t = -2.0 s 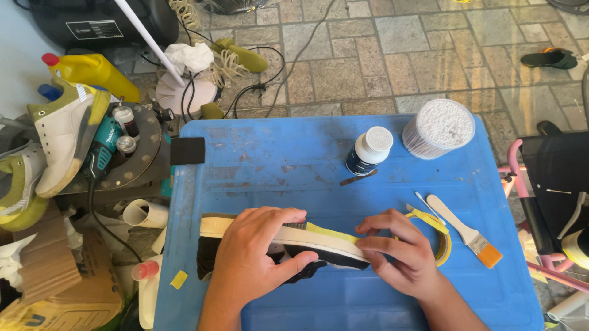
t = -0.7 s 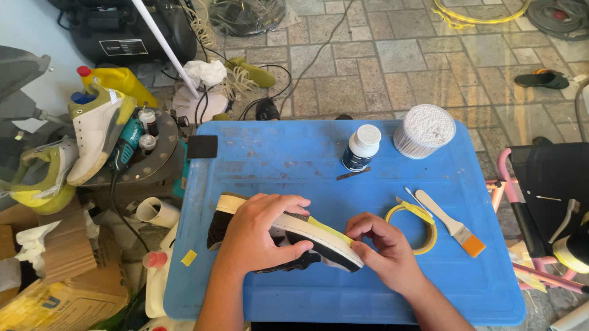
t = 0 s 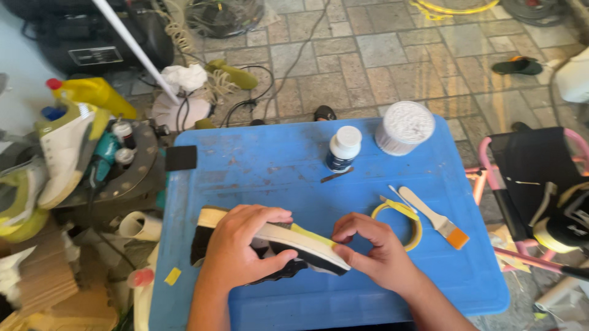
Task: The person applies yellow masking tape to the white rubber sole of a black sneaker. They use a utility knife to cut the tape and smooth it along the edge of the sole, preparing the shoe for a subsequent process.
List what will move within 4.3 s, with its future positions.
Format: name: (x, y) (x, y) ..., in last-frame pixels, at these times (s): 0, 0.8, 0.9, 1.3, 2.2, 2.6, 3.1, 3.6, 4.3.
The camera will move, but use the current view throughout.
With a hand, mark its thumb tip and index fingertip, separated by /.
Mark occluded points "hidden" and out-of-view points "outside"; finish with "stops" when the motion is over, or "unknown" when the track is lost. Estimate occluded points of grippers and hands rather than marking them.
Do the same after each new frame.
roll of yellow masking tape: (396, 227) (395, 228) (399, 234) (386, 251) (391, 278) (395, 251) (391, 257) (395, 252) (395, 224)
left hand: (293, 254)/(285, 217) (281, 281)/(265, 259) (296, 291)/(284, 274) (365, 295)/(357, 275) (376, 291)/(370, 286) (358, 247)/(350, 245) (348, 235)/(341, 235) (354, 233)/(348, 231) (381, 298)/(371, 293)
right hand: (340, 250)/(342, 242) (396, 254)/(400, 237) (408, 247)/(411, 231) (405, 279)/(407, 251) (388, 312)/(390, 297) (384, 280)/(388, 267) (393, 273)/(391, 262) (390, 276)/(393, 260) (422, 245)/(413, 238)

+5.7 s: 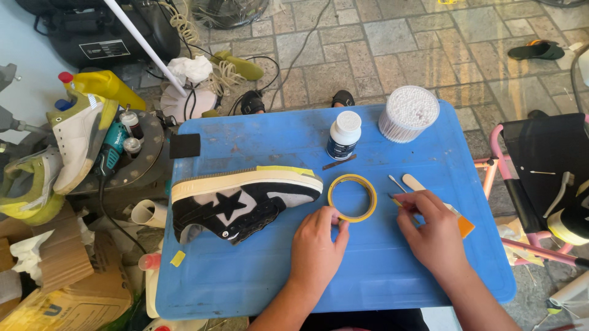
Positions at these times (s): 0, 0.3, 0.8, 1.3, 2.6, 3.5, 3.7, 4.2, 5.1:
black sneaker with white sole and star logo: (241, 202) (241, 202) (241, 202) (241, 202) (241, 202) (241, 202) (241, 202) (246, 205) (251, 214)
roll of yellow masking tape: (352, 198) (352, 199) (349, 198) (351, 201) (352, 202) (352, 204) (352, 204) (376, 205) (360, 219)
yellow utility knife: (405, 207) (366, 229) (370, 235) (366, 241) (363, 238) (419, 225) hidden hidden (409, 216)
left hand: (348, 225)/(336, 218) (339, 230)/(334, 223) (341, 233)/(335, 229) (341, 234)/(334, 235) (342, 236)/(335, 238) (218, 276)/(197, 281) (221, 270)/(198, 271) (306, 209)/(288, 161) (340, 211)/(332, 210)
right hand: (399, 213)/(398, 200) (362, 236)/(361, 222) (361, 235)/(359, 222) (357, 239)/(356, 231) (356, 241)/(352, 232) (411, 226)/(410, 202) (379, 234)/(368, 207) (380, 224)/(375, 212) (352, 238)/(353, 217)

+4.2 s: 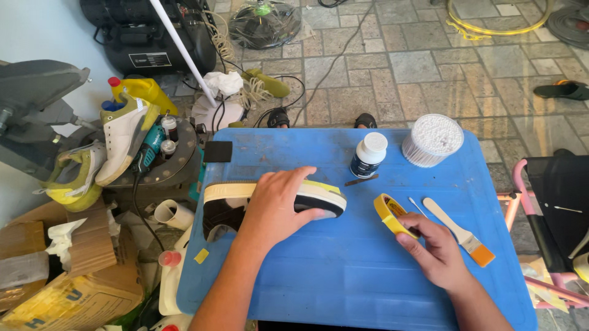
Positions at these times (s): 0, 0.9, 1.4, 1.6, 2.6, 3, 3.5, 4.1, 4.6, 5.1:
roll of yellow masking tape: (395, 218) (379, 229) (379, 231) (377, 240) (383, 251) stops
left hand: (326, 216)/(313, 169) (360, 220)/(352, 219) (346, 220)/(343, 219) (343, 221)/(341, 219) (340, 222)/(340, 219) stops
right hand: (397, 237)/(393, 225) (370, 249)/(371, 228) (377, 255)/(375, 234) (377, 255)/(372, 234) (371, 253)/(354, 234) stops

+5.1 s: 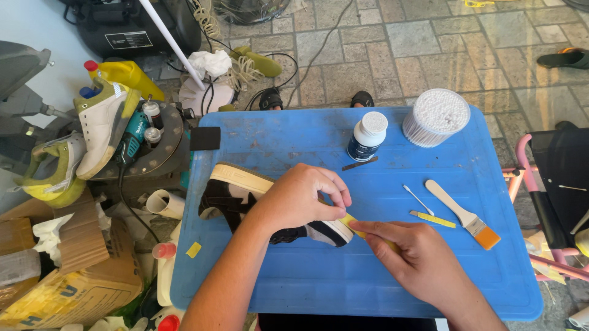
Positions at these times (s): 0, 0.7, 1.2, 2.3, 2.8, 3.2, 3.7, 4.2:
left hand: (340, 216)/(341, 211) (341, 217)/(340, 212) (341, 217)/(340, 213) (341, 217)/(339, 213) (339, 213)/(335, 198) (338, 208)/(337, 192) (339, 210)/(336, 193) (341, 212)/(332, 192)

